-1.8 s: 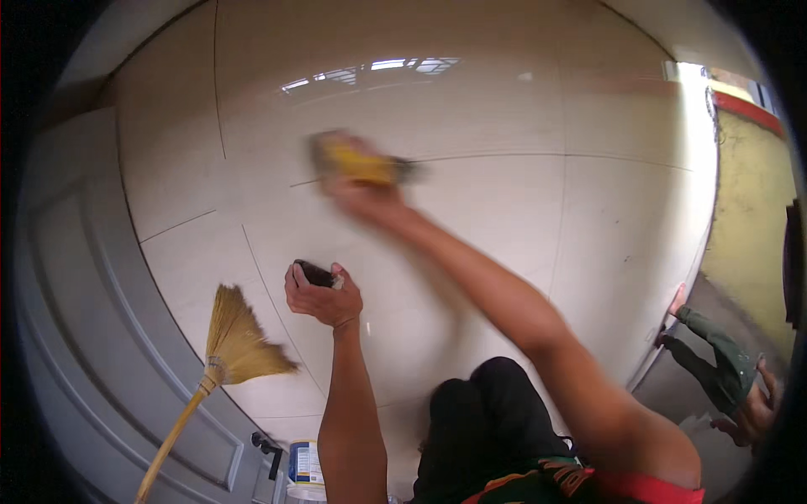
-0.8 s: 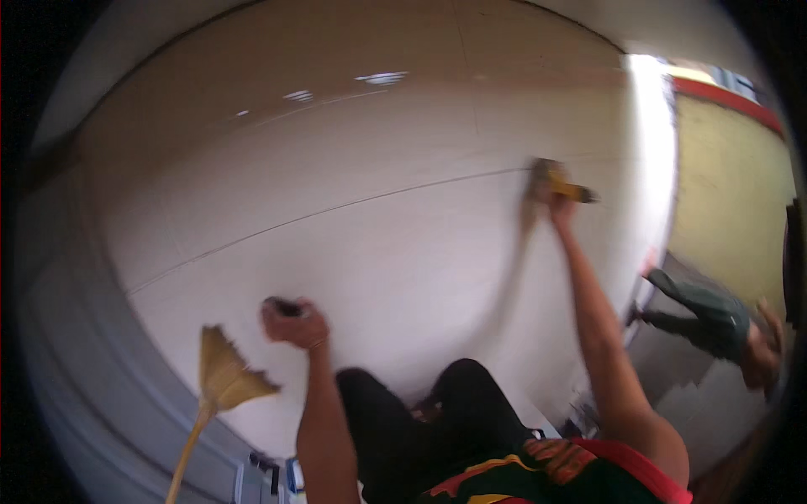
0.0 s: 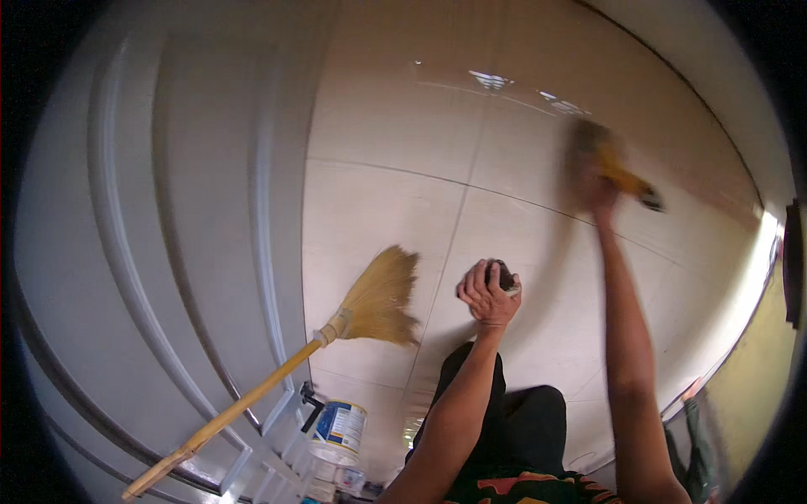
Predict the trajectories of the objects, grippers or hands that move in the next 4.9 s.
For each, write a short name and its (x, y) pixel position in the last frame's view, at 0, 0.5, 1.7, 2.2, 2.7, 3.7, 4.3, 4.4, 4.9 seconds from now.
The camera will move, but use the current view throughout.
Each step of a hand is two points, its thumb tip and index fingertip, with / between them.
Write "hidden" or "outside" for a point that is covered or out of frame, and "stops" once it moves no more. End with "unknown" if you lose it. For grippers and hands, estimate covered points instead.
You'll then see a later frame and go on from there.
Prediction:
wide paintbrush with yellow handle: (609, 168) (398, 133) (585, 72) (645, 69) (691, 123) (652, 209) (653, 211) (668, 229) (565, 114)
dark flat scraper blade: (499, 275) (377, 218) (396, 142) (385, 148) (392, 142) (589, 119) (599, 121) (635, 179) (338, 60)
left hand: (516, 275)/(497, 264) (397, 206)/(350, 200) (439, 128)/(407, 109) (408, 148)/(373, 131) (400, 144)/(367, 126) (597, 114)/(585, 106) (608, 117)/(601, 108) (644, 172)/(637, 157) (342, 80)/(339, 68)
right hand: (585, 176)/(592, 167) (397, 141)/(401, 120) (622, 90)/(625, 76) (622, 76)/(630, 65) (657, 120)/(667, 113) (647, 215)/(653, 208) (645, 208)/(651, 202) (664, 228)/(668, 224) (551, 111)/(571, 105)

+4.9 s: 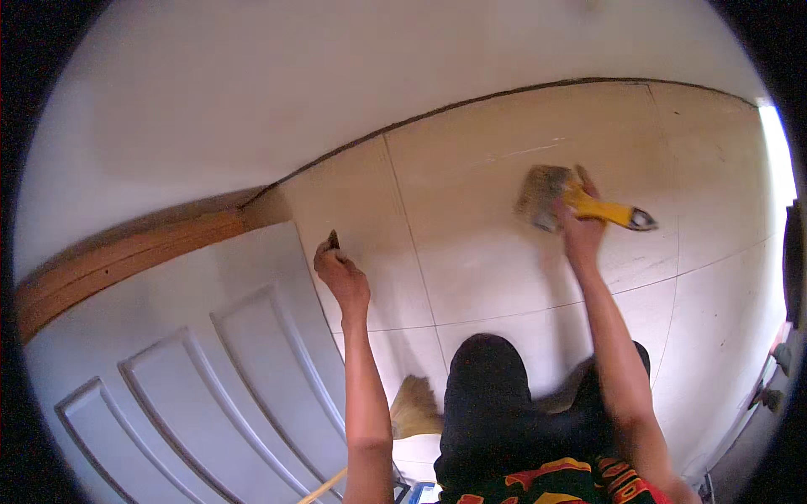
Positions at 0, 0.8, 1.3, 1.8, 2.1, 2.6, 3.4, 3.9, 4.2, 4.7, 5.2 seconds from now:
wide paintbrush with yellow handle: (574, 202) (674, 127) (634, 191) (570, 372) stops
dark flat scraper blade: (333, 242) (344, 255) (343, 258) (442, 287) (463, 197) (417, 144) (457, 127) (498, 115) (499, 119) (469, 125) (451, 137)
left hand: (347, 260)/(339, 249) (363, 259)/(358, 244) (362, 262)/(350, 246) (434, 287)/(413, 273) (388, 252)/(359, 243) (355, 264)/(332, 261) (356, 264)/(332, 259) (355, 265)/(330, 262) (358, 265)/(333, 262) (363, 262)/(336, 260) (372, 265)/(347, 262)
right hand: (558, 198)/(575, 170) (645, 111)/(651, 111) (620, 186)/(624, 179) (516, 356)/(526, 290) (485, 223)/(469, 194) (428, 161)/(422, 141) (482, 142)/(461, 121) (523, 127)/(501, 110) (526, 130)/(504, 114) (495, 130)/(472, 116) (474, 145)/(455, 132)

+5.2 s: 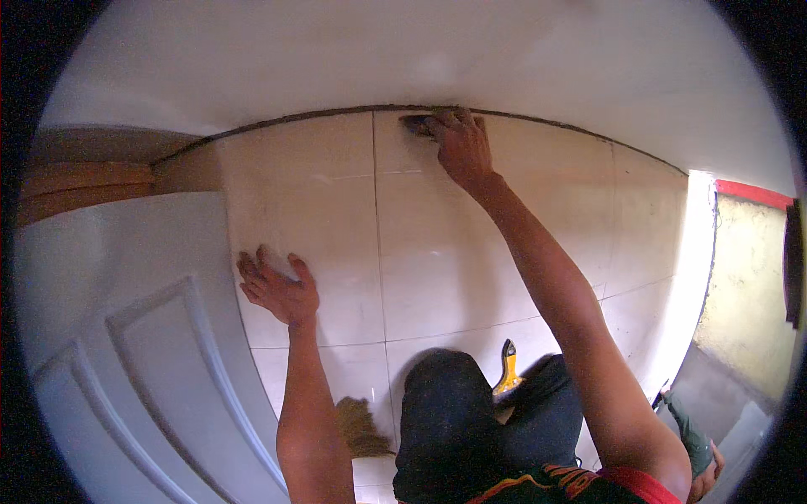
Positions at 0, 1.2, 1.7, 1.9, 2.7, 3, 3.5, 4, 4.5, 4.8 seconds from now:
dark flat scraper blade: (424, 125) (510, 125) (513, 140) (554, 136) (557, 134) (553, 132) (589, 140) (596, 136) (590, 132) (586, 131)
right hand: (446, 140)/(430, 120) (526, 135)/(511, 122) (527, 146)/(505, 136) (564, 144)/(547, 131) (567, 144)/(554, 135) (565, 147)/(554, 129) (600, 160)/(594, 135) (610, 157)/(602, 133) (604, 154)/(596, 130) (600, 154)/(589, 130)

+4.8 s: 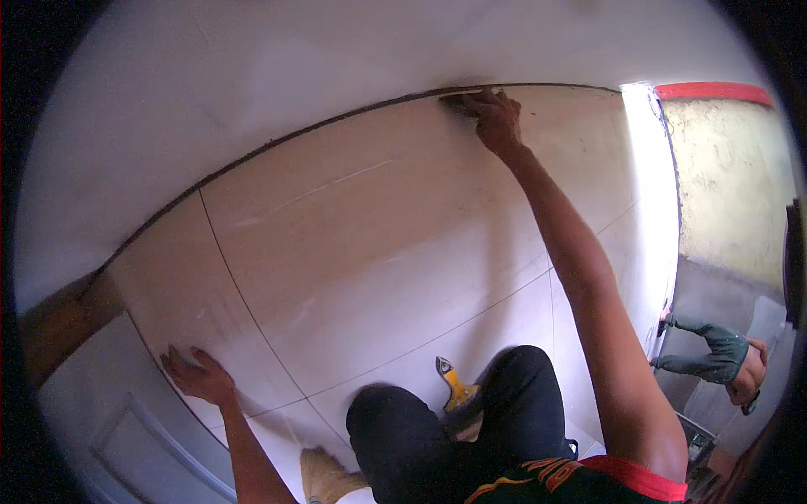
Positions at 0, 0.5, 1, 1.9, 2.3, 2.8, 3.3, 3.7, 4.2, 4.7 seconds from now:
wide paintbrush with yellow handle: (458, 391) (458, 391) (458, 391) (458, 391) (452, 385) (425, 341) (489, 281) (564, 188) (518, 268) (520, 310)
dark flat scraper blade: (462, 103) (445, 108) (464, 135) (469, 185) (295, 384) (334, 446) (341, 444) (340, 440) (342, 450) (348, 452)
left hand: (190, 349)/(169, 347) (194, 346)/(172, 344) (190, 348)/(171, 347) (280, 351)/(295, 350) (296, 394)/(280, 369) (358, 443)/(326, 426) (364, 440)/(333, 423) (361, 438)/(330, 419) (361, 447)/(331, 427) (367, 446)/(337, 425)
right hand: (487, 122)/(465, 101) (468, 119)/(446, 100) (471, 146)/(466, 126) (466, 214)/(466, 195) (446, 399)/(451, 381) (410, 351)/(414, 344) (460, 288)/(470, 262) (551, 195)/(552, 190) (506, 278)/(503, 278) (508, 310)/(500, 309)

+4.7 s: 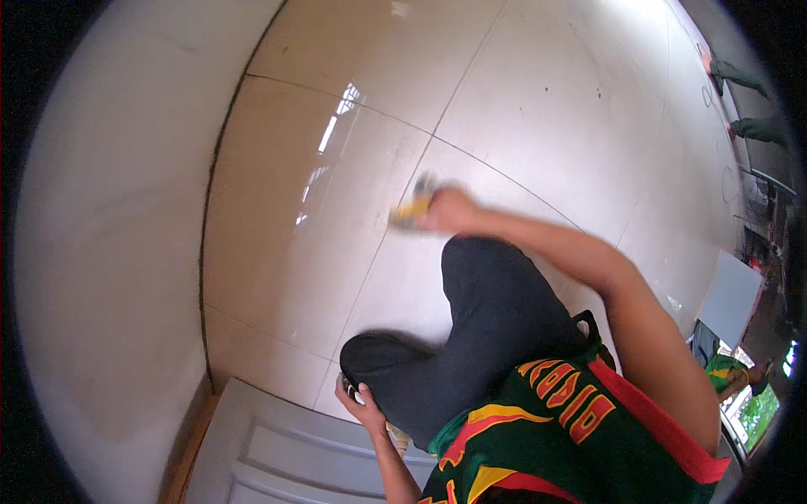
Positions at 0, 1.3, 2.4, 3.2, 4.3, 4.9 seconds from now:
wide paintbrush with yellow handle: (414, 208) (562, 288) stops
dark flat scraper blade: (352, 391) (514, 273) (465, 139) (462, 156) (387, 282) (404, 344)
left hand: (361, 382)/(342, 374) (486, 233)/(484, 256) (341, 357)/(329, 354) (346, 348)/(336, 345) (378, 316)/(375, 299) (444, 346)/(381, 306)
right hand: (407, 214)/(429, 204) (534, 279)/(516, 246) (469, 152)/(481, 150) (477, 166)/(463, 153) (402, 294)/(409, 281) (537, 307)/(528, 271)

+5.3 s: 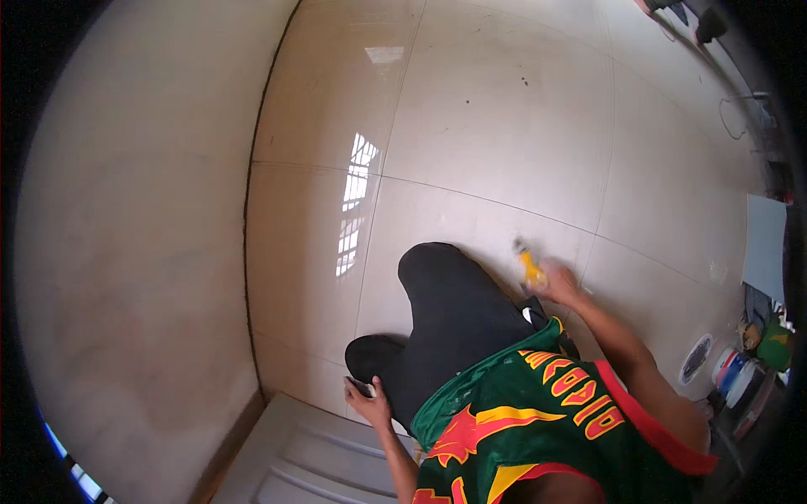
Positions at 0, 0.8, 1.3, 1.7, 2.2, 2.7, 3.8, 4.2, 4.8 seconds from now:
wide paintbrush with yellow handle: (536, 276) (478, 196) (498, 259) (509, 251) (512, 254) (523, 246) (495, 240) (498, 229) (310, 281)
dark flat scraper blade: (362, 388) (354, 369) (422, 270) (337, 275) (382, 294) (341, 331) (390, 345) (380, 358) (317, 364)
left hand: (376, 378)/(345, 379) (343, 369)/(333, 353) (414, 270)/(434, 241) (320, 278)/(327, 253) (382, 288)/(391, 254) (356, 326)/(330, 326) (403, 334)/(376, 342) (388, 346)/(364, 356) (322, 356)/(306, 365)
right hand: (531, 288)/(540, 274) (457, 208)/(464, 194) (476, 271)/(468, 246) (487, 254)/(487, 219) (487, 259)/(483, 221) (507, 242)/(499, 213) (486, 238)/(474, 216) (497, 218)/(484, 197) (319, 267)/(320, 242)

